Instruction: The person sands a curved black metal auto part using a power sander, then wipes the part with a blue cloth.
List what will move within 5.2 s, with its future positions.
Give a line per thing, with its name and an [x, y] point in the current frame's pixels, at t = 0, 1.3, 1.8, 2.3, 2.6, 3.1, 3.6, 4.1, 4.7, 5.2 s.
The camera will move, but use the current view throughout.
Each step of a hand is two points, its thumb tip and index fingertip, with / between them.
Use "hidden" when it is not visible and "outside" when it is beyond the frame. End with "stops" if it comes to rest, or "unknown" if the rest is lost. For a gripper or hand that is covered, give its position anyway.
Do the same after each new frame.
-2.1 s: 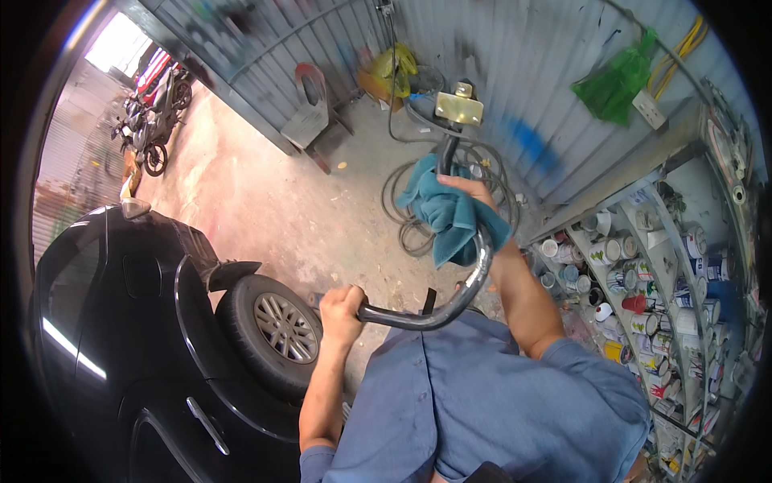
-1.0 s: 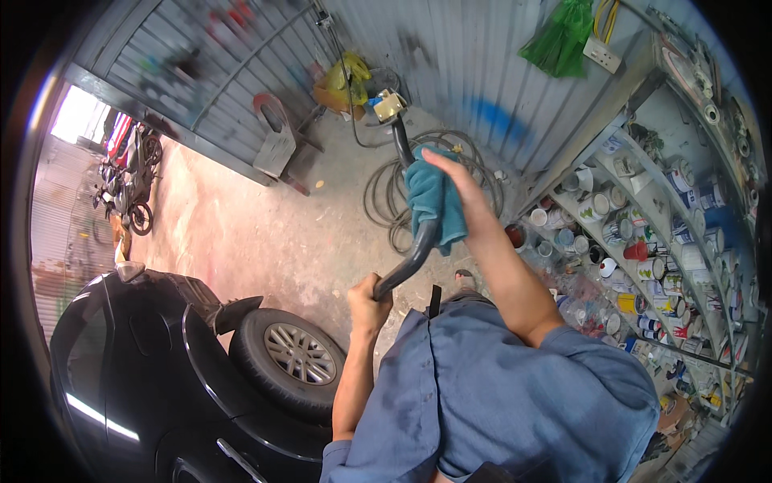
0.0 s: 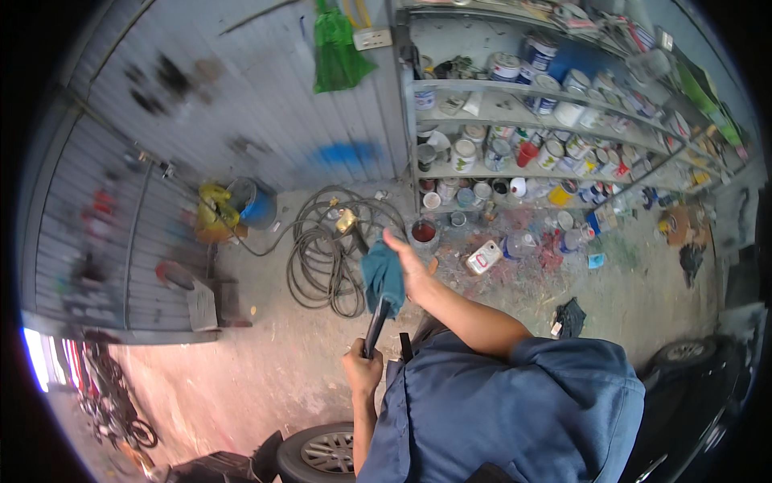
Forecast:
curved black metal tube with bracket: [381, 304] [354, 303] [345, 318] [296, 352] [253, 367] [238, 394] [236, 405] [234, 417] [197, 380] [181, 399]
teal blue cloth: [381, 278] [540, 83] [521, 118] [516, 109] [523, 114] [521, 110] [524, 114] [524, 114] [524, 114] hidden
left hand: [371, 349]/[368, 353] [391, 347]/[389, 353] [392, 352]/[391, 361] [367, 367]/[369, 377] [357, 389]/[366, 394] [355, 404]/[371, 401] [345, 416]/[360, 414] [318, 436]/[329, 446] [251, 425]/[254, 430] [214, 414]/[219, 418]
right hand: [385, 230]/[378, 248] [548, 62]/[543, 46] [526, 92]/[538, 69] [526, 89]/[545, 82] [532, 91]/[545, 94] [528, 106]/[559, 113] [421, 245]/[416, 219] [395, 306]/[378, 284] [422, 298]/[422, 296] [238, 298]/[237, 293]

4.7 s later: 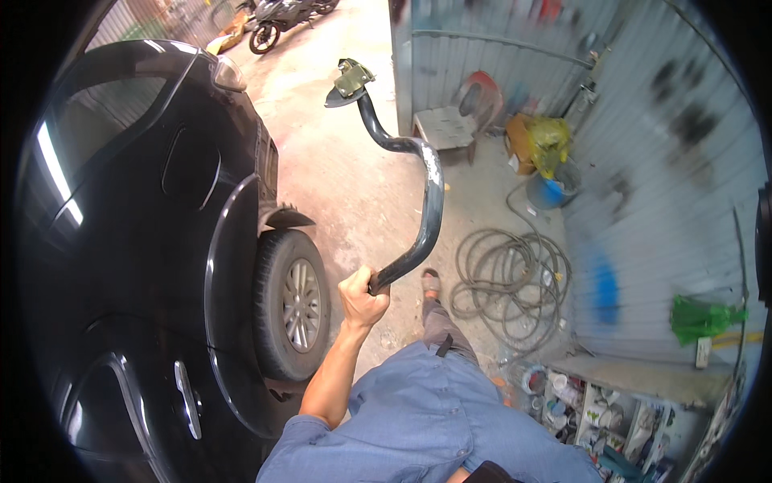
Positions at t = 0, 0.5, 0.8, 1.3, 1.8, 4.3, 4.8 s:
curved black metal tube with bracket: [433, 193] [363, 126] [337, 96] [319, 84] [305, 77] [339, 32] [345, 33]
left hand: [381, 277]/[374, 283] [359, 187]/[355, 195] [341, 136]/[336, 144] [314, 97]/[313, 105] [311, 85]/[306, 91] [330, 31]/[325, 32] [335, 32]/[331, 33]
right hand: [489, 397]/[489, 395] [483, 196]/[486, 192] [468, 197]/[471, 196] [409, 137]/[412, 140] [385, 88]/[388, 96] unknown

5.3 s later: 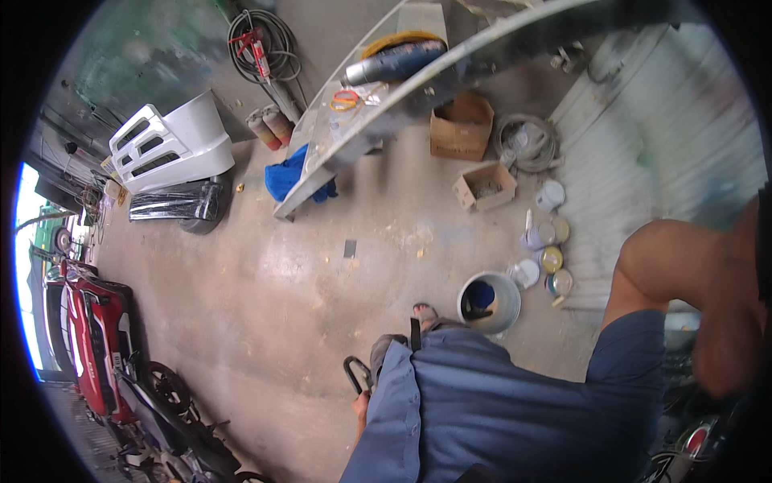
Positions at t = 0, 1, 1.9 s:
curved black metal tube with bracket: [352, 380] [290, 290] [333, 293]
dark sandpaper sheet: hidden outside [483, 370]
right hand: [583, 283]/[627, 266] outside [483, 379]/[480, 378]

